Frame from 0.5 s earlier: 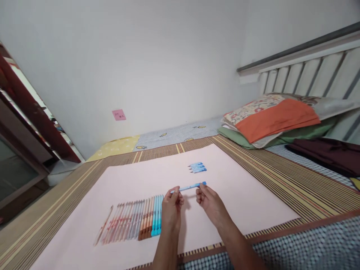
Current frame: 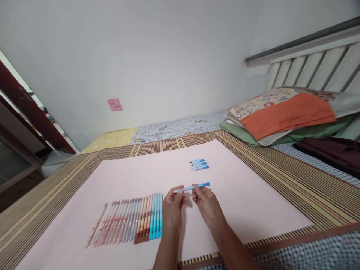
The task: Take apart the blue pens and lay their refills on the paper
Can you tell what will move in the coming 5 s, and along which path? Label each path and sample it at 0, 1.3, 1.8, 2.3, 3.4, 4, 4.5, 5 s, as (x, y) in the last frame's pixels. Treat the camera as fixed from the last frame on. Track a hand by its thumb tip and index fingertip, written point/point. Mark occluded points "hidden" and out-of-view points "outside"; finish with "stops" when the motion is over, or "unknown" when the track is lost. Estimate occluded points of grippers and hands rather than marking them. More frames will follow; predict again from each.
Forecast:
blue pen upper barrel: (201, 185) (195, 186) (196, 186) (198, 185) (210, 191) (208, 193) (201, 194) (194, 195)
white pen refill: hidden hidden hidden hidden (185, 185) (186, 189) (194, 187) (189, 188)
left hand: (184, 189)/(183, 187) (173, 185)/(180, 195) (175, 185)/(181, 197) (179, 187)/(182, 191) (171, 188)/(175, 193) (177, 186)/(178, 195) (175, 185)/(178, 194) (177, 185)/(181, 188)
right hand: (194, 185)/(193, 188) (186, 187)/(185, 189) (188, 186)/(187, 189) (190, 186)/(190, 191) (205, 185)/(204, 185) (189, 187)/(189, 188) (204, 181)/(201, 185) (194, 186)/(194, 189)

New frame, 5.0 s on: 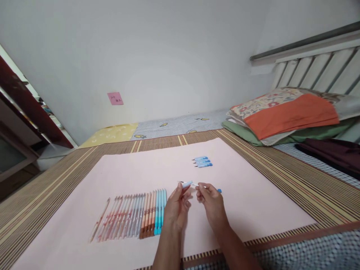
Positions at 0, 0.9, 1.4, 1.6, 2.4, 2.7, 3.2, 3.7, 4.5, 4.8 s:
pale blue pen lower barrel: (186, 184) (192, 187) (179, 185) (180, 184) (185, 187) (191, 189) (190, 190) (179, 183) (193, 189) (193, 184)
white pen refill: (193, 184) (185, 185) (200, 182) (200, 182) (201, 184) (203, 185) (205, 183) (194, 188) (199, 205) (202, 206)
left hand: (182, 182)/(186, 184) (190, 184)/(192, 185) (175, 184)/(177, 186) (176, 184)/(179, 186) (180, 185)/(183, 188) (185, 187)/(189, 193) (187, 187)/(189, 194) (176, 184)/(179, 186) (188, 187)/(191, 191) (186, 185)/(191, 190)
right hand: (200, 183)/(199, 186) (198, 187)/(198, 189) (211, 181)/(210, 184) (211, 181)/(210, 184) (211, 179)/(210, 183) (209, 180)/(211, 182) (216, 176)/(216, 180) (202, 182)/(202, 186) (197, 191)/(192, 189) (200, 184)/(197, 184)

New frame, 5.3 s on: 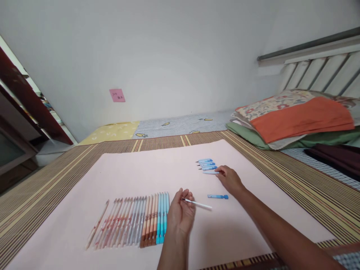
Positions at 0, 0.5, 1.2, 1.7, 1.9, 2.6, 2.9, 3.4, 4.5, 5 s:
white pen refill: (199, 204) (201, 204) (202, 204) (201, 204) (199, 202) (211, 176) (211, 173) (212, 171) (211, 172) (206, 172)
right hand: (217, 174)/(215, 173) (216, 172)/(213, 171) (216, 169)/(214, 171) (216, 170)/(211, 169) (205, 185)/(204, 188) (218, 174)/(216, 177) (217, 172)/(216, 176) (223, 170)/(221, 172) (222, 171)/(222, 171) (224, 194)/(221, 198)

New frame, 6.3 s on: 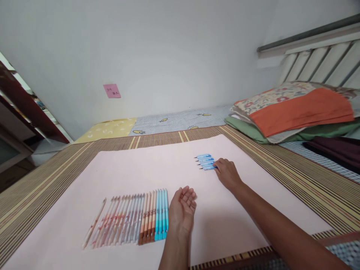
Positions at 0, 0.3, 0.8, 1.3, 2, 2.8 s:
right hand: (216, 167)/(213, 168) (216, 169)/(219, 163) (216, 168)/(218, 164) (216, 167)/(219, 167) (213, 167)/(210, 168) (212, 167)/(209, 166)

